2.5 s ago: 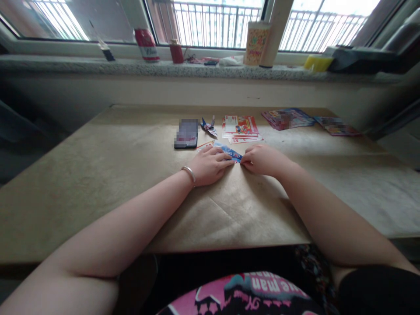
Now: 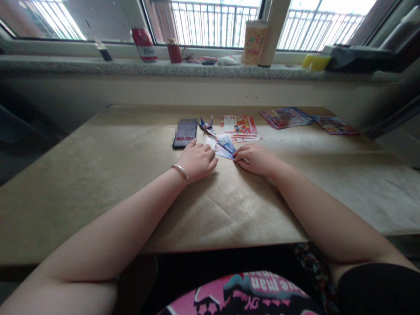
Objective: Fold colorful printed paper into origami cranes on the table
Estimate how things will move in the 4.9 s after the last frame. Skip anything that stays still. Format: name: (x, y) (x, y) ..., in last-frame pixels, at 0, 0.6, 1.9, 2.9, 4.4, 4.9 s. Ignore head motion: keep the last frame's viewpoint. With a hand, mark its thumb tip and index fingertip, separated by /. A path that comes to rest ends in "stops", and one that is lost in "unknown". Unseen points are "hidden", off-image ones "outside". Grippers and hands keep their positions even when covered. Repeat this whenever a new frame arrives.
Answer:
colorful printed origami sheet: (223, 148) (222, 147) (223, 154) (226, 157) (228, 157) (228, 161)
left hand: (218, 159)/(214, 156) (214, 158)/(206, 156) (219, 160)/(214, 162) (226, 162)/(218, 163) (225, 160)/(220, 161) (226, 163)/(222, 164)
right hand: (239, 162)/(234, 164) (240, 162)/(234, 164) (233, 162)/(231, 161) (233, 163)/(231, 163) (234, 162)/(234, 162) (231, 165)/(230, 165)

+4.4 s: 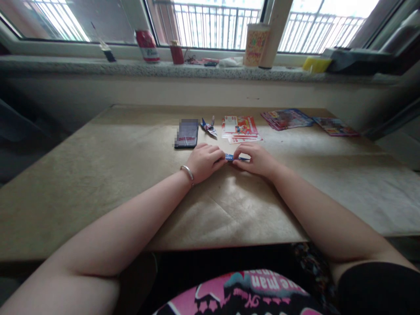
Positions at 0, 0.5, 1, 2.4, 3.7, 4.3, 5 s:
left hand: (227, 160)/(221, 161) (227, 163)/(223, 164) (224, 162)/(221, 163) (221, 164)/(223, 155) (223, 165)/(223, 157) (213, 160)/(220, 140) (213, 160)/(218, 157)
right hand: (235, 162)/(235, 162) (232, 165)/(231, 165) (241, 161)/(240, 162) (242, 158)/(241, 159) (243, 154)/(237, 154) (244, 155)/(235, 155) (245, 157)/(236, 156)

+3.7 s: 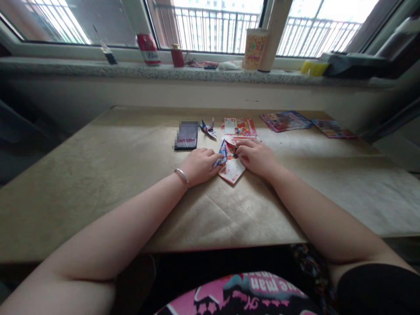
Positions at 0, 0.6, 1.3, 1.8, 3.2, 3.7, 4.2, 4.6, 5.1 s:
colorful printed origami sheet: (230, 163) (229, 161) (229, 161) (228, 161) (226, 159) (229, 150) (226, 152) (228, 153) (225, 150)
left hand: (222, 167)/(223, 158) (212, 161)/(219, 142) (212, 161)/(217, 158) (207, 166)/(210, 162) (206, 163)/(208, 161) (208, 158)/(202, 161) (211, 156)/(203, 159) (210, 157)/(204, 156) (213, 157)/(211, 150)
right hand: (242, 156)/(236, 156) (243, 157)/(234, 157) (244, 159)/(235, 157) (254, 162)/(238, 159) (249, 157)/(244, 160) (249, 153)/(250, 157) (241, 155)/(248, 156) (244, 156)/(250, 156) (239, 165)/(240, 161)

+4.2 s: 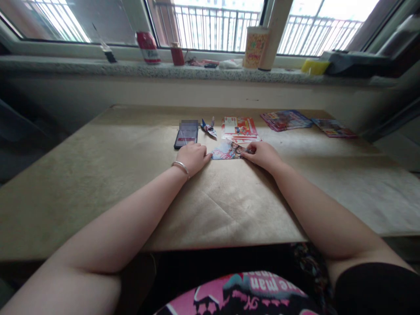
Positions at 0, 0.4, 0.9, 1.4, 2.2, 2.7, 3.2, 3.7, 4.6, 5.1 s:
left hand: (212, 155)/(203, 158) (210, 156)/(204, 155) (213, 156)/(211, 149) (215, 168)/(220, 160) (216, 165)/(218, 165) (216, 159)/(214, 161) (215, 155)/(212, 157) (216, 158)/(216, 158) stops
right hand: (241, 154)/(248, 155) (244, 155)/(250, 155) (239, 164)/(241, 161) (238, 167)/(238, 163) (237, 167)/(236, 165) (237, 164)/(237, 164) (234, 165)/(229, 164) (233, 164)/(229, 165) (234, 160)/(230, 160) (236, 160)/(233, 161)

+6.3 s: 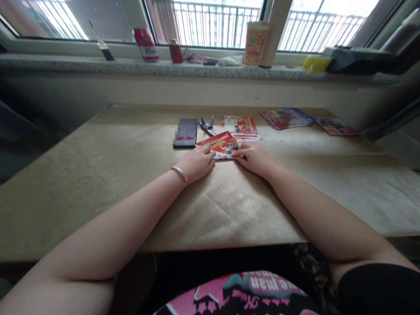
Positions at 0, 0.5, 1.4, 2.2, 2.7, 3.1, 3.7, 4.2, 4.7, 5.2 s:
left hand: (215, 161)/(214, 158) (220, 167)/(223, 154) (225, 171)/(227, 156) (224, 171)/(227, 157) (225, 171)/(227, 156) (225, 171)/(228, 156) (225, 171)/(228, 156) (225, 174)/(230, 159) (219, 168)/(221, 164) (202, 162)/(206, 166)
right hand: (234, 157)/(230, 157) (234, 157)/(231, 158) (234, 157)/(231, 158) (241, 160)/(236, 162) (249, 160)/(244, 161) (254, 160)/(249, 162) (242, 157)/(235, 158) (237, 161)/(235, 163) stops

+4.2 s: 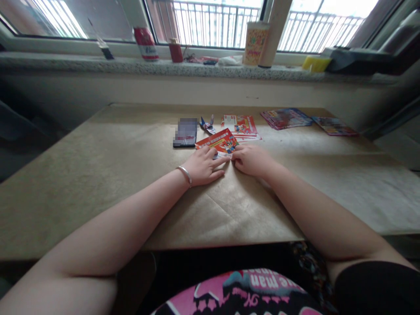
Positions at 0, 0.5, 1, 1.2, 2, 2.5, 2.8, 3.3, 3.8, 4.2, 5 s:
left hand: (225, 173)/(229, 158) (219, 167)/(221, 163) (202, 161)/(206, 165) (202, 162)/(203, 165) (210, 158)/(204, 159) (215, 158)/(216, 155) (215, 160)/(214, 158) (218, 161)/(216, 160) (219, 161)/(216, 160) (220, 160)/(219, 160) (217, 158)/(216, 159)
right hand: (236, 160)/(234, 163) (236, 160)/(234, 163) (237, 160)/(234, 163) (237, 160)/(234, 162) (235, 157)/(233, 157) (229, 160)/(226, 160) (230, 160)/(227, 159) (229, 159)/(227, 161) (231, 157)/(229, 159) (228, 160)/(226, 161) (240, 156)/(238, 155)

